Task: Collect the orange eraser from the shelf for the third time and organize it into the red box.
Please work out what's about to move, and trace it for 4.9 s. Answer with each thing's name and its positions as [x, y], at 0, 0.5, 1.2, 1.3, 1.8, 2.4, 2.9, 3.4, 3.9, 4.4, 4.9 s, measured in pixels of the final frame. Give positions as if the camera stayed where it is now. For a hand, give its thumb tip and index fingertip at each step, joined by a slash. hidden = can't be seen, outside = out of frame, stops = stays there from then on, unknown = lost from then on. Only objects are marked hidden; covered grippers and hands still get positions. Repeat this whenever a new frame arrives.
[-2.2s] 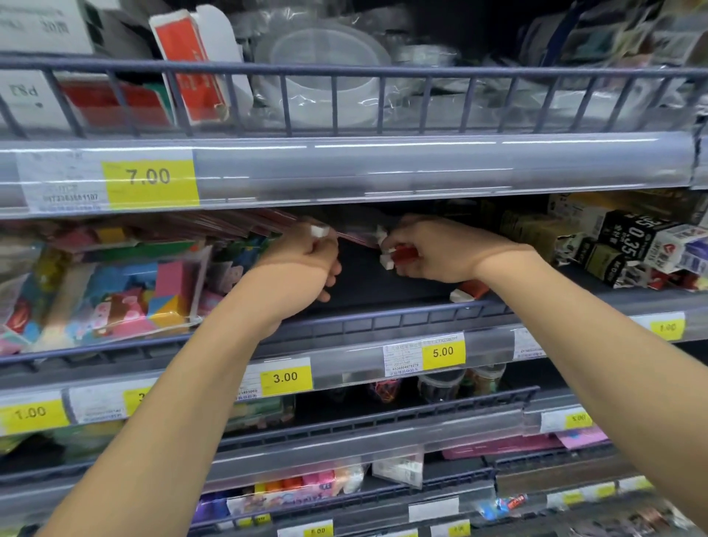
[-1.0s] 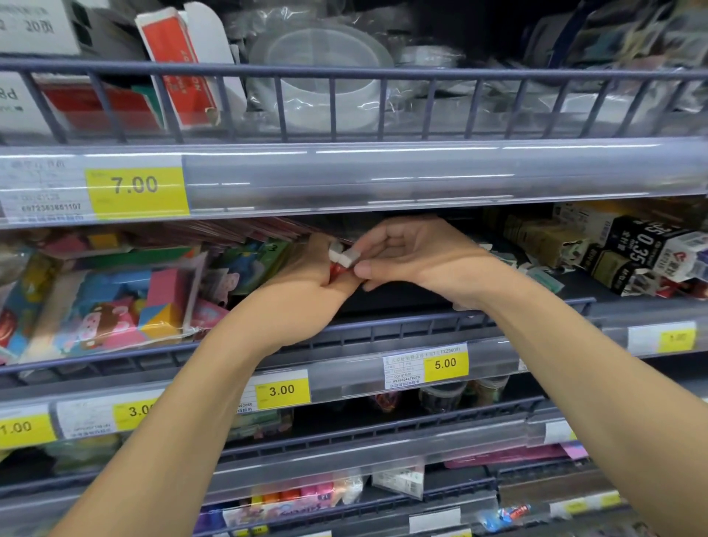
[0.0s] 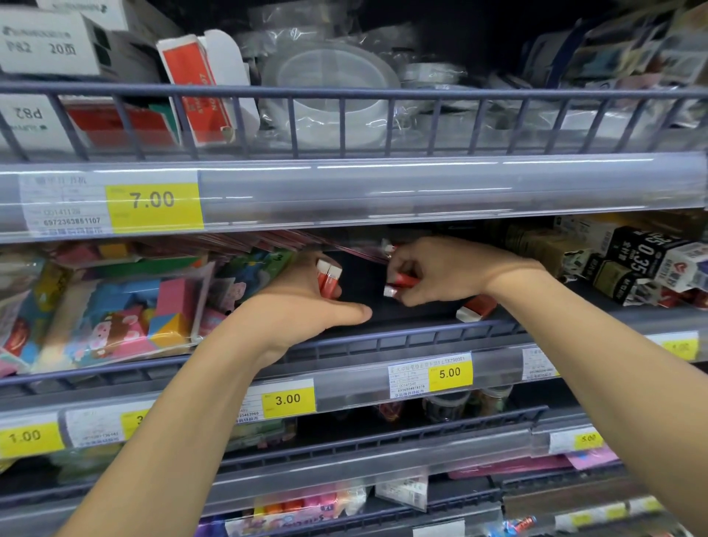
bunch of orange erasers: [329, 279] [328, 278] [325, 277] [326, 275] [332, 276] [330, 275] [330, 272] [325, 274] [326, 273] [325, 273] [297, 300]
orange eraser with white tip: [400, 285] [403, 293] [350, 278] [350, 276] [350, 280] [348, 275] [349, 270] hidden hidden hidden hidden
orange eraser with white tip: [477, 309] [477, 309] [477, 309] [477, 309] [477, 309] [469, 308] [375, 290] [350, 276] [345, 275] [344, 275] [326, 293]
orange eraser with white tip: hidden hidden hidden hidden [397, 251] [397, 251] [397, 251] [397, 251] [397, 251] [389, 252] [369, 315]
left hand: [373, 306]/[339, 272] [377, 305]/[339, 269] [344, 308]/[344, 270] [345, 305]/[344, 270] [354, 306]/[347, 283] [356, 298]/[347, 278] [362, 293]/[348, 273] [365, 304]/[348, 263] [354, 297]/[344, 269] [353, 296]/[344, 268] [342, 319]/[326, 282]
right hand: [400, 300]/[389, 283] [399, 288]/[386, 279] [352, 293]/[346, 268] [353, 290]/[348, 267] [413, 272]/[401, 262] [469, 316]/[443, 313] [380, 283]/[378, 263] [343, 283]/[355, 263] [406, 249]/[395, 227] [397, 265]/[388, 254] [391, 309]/[391, 281]

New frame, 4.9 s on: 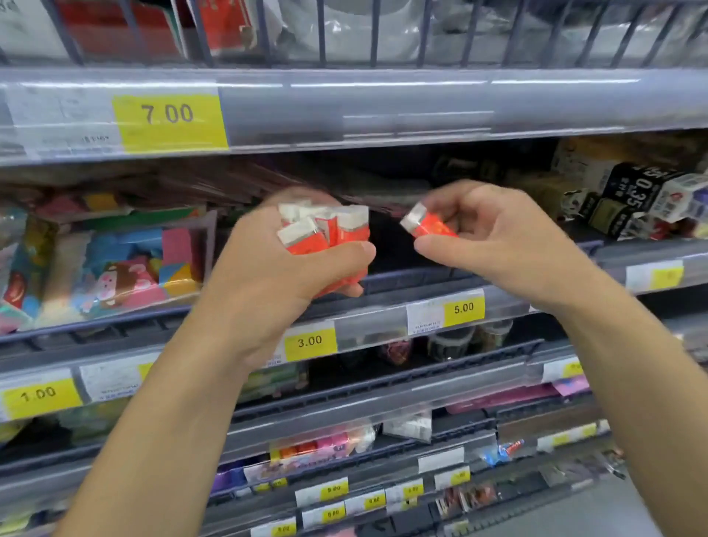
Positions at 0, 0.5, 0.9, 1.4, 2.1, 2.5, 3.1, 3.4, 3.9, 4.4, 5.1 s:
bunch of orange erasers: [323, 236] [322, 498] outside outside hidden outside outside hidden outside outside outside
orange eraser with white tip: [428, 225] [421, 527] outside outside outside outside outside hidden hidden hidden hidden
left hand: [372, 252]/[351, 217] [353, 524]/[341, 481] outside outside outside outside outside unknown
right hand: [413, 246]/[412, 217] outside/[416, 512] outside outside outside outside outside outside outside outside outside

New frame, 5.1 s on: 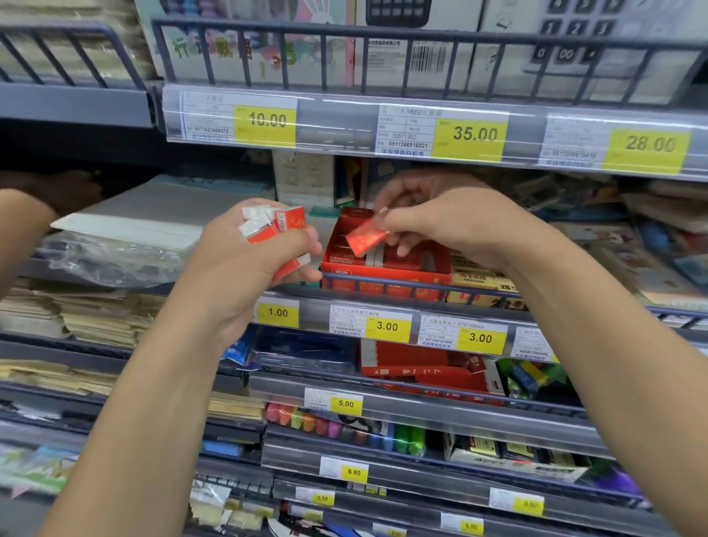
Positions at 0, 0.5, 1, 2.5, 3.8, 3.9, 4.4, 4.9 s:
bunch of orange erasers: [275, 229] [274, 231] [292, 235] [295, 229] [270, 227] [267, 224] [295, 232] [307, 222]
orange eraser with white tip: [366, 236] [348, 261] hidden hidden hidden hidden hidden hidden
orange eraser with white tip: hidden hidden hidden hidden [365, 207] [359, 216] [350, 228] hidden
left hand: [319, 237]/[301, 218] [315, 237]/[299, 217] [335, 249]/[318, 224] [332, 236]/[321, 228] [312, 222]/[293, 227] [303, 235]/[286, 225] [315, 224]/[318, 230] [322, 205]/[329, 213]
right hand: [377, 225]/[375, 221] [348, 255]/[366, 256] [335, 233]/[330, 223] [382, 259]/[403, 261] [373, 204]/[379, 206] [370, 211]/[375, 210] [353, 224]/[355, 226] [337, 218]/[336, 216]

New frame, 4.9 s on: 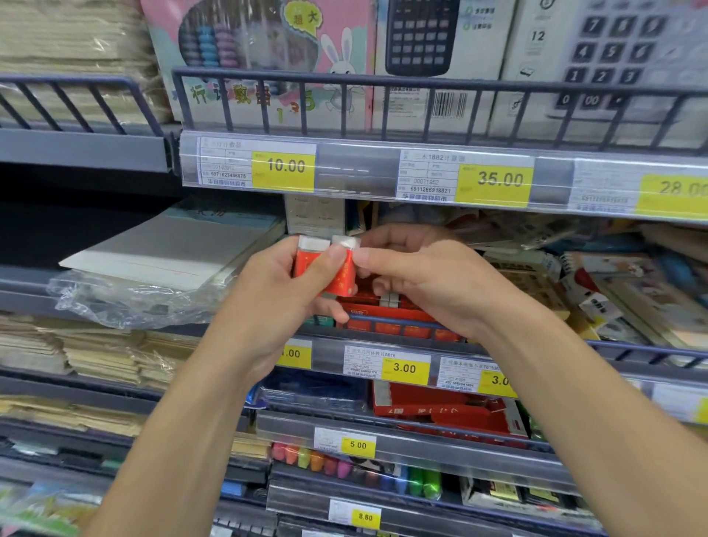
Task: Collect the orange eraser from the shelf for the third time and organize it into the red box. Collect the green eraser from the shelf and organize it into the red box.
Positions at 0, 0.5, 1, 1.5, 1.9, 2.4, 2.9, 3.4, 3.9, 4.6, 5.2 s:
orange eraser with white tip: hidden [355, 257] [411, 251] [412, 271] hidden hidden hidden hidden hidden hidden hidden
orange eraser with white tip: hidden hidden [317, 249] [334, 258] [351, 264] [373, 261] [365, 274] hidden hidden hidden hidden
left hand: [340, 247]/[345, 252] [343, 240]/[340, 260] [338, 240]/[324, 261] [349, 261]/[347, 253] [363, 260]/[358, 255] [367, 308]/[363, 295] [358, 308]/[364, 298] [359, 443]/[367, 426] outside outside outside
right hand: [354, 259]/[352, 255] [360, 252]/[363, 249] [397, 242]/[406, 235] [400, 269]/[398, 262] [381, 277]/[368, 244] [377, 270]/[376, 256] [370, 273]/[368, 261] [476, 482]/[463, 461] outside outside outside

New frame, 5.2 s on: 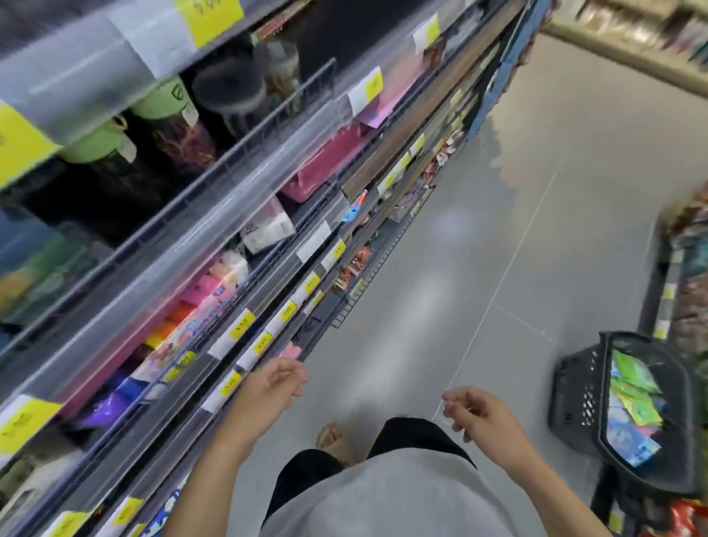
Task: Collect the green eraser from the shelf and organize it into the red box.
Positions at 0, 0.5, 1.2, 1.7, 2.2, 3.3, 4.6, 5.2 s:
left hand: [303, 375]/[304, 371] [266, 228]/[269, 215] outside outside outside outside outside outside
right hand: [450, 407]/[444, 404] [382, 214]/[373, 210] outside outside outside outside outside outside

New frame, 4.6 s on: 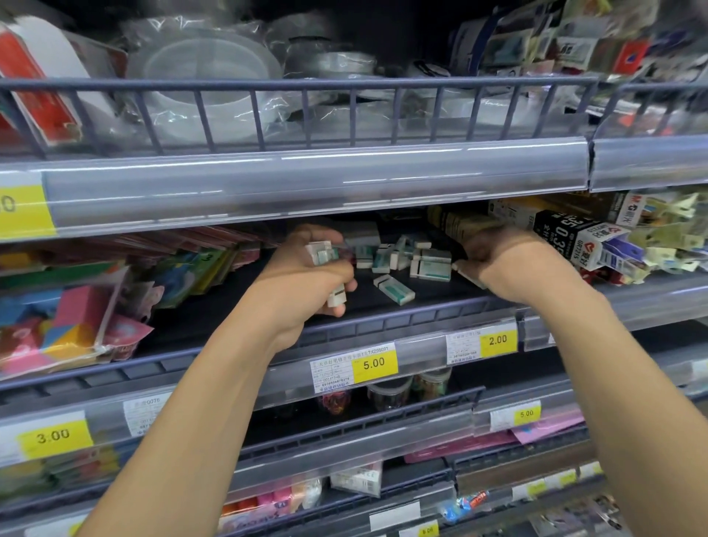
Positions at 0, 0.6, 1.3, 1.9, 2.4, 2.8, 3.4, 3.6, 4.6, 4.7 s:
bunch of green erasers: [327, 260] [337, 261] [331, 263] [332, 269] [329, 263] [318, 254] [318, 255] [298, 259] outside outside
green and white eraser: [433, 267] [432, 267] [432, 267] [426, 272] [391, 249] [329, 248] hidden hidden hidden hidden
green and white eraser: [394, 289] [394, 289] [394, 289] [394, 289] [394, 289] [390, 287] [385, 285] [375, 266] outside outside
left hand: [346, 268]/[342, 239] [372, 252]/[353, 239] [357, 257]/[347, 246] [365, 265]/[349, 253] [375, 256]/[347, 246] [360, 257]/[340, 240] [346, 251]/[334, 234] [335, 255]/[317, 234] outside outside
right hand: [457, 261]/[465, 254] [361, 277]/[361, 250] [434, 268]/[429, 244] [423, 282]/[423, 263] [392, 262]/[389, 243] [339, 290]/[336, 253] [387, 297]/[399, 286] [373, 281]/[373, 262] outside outside

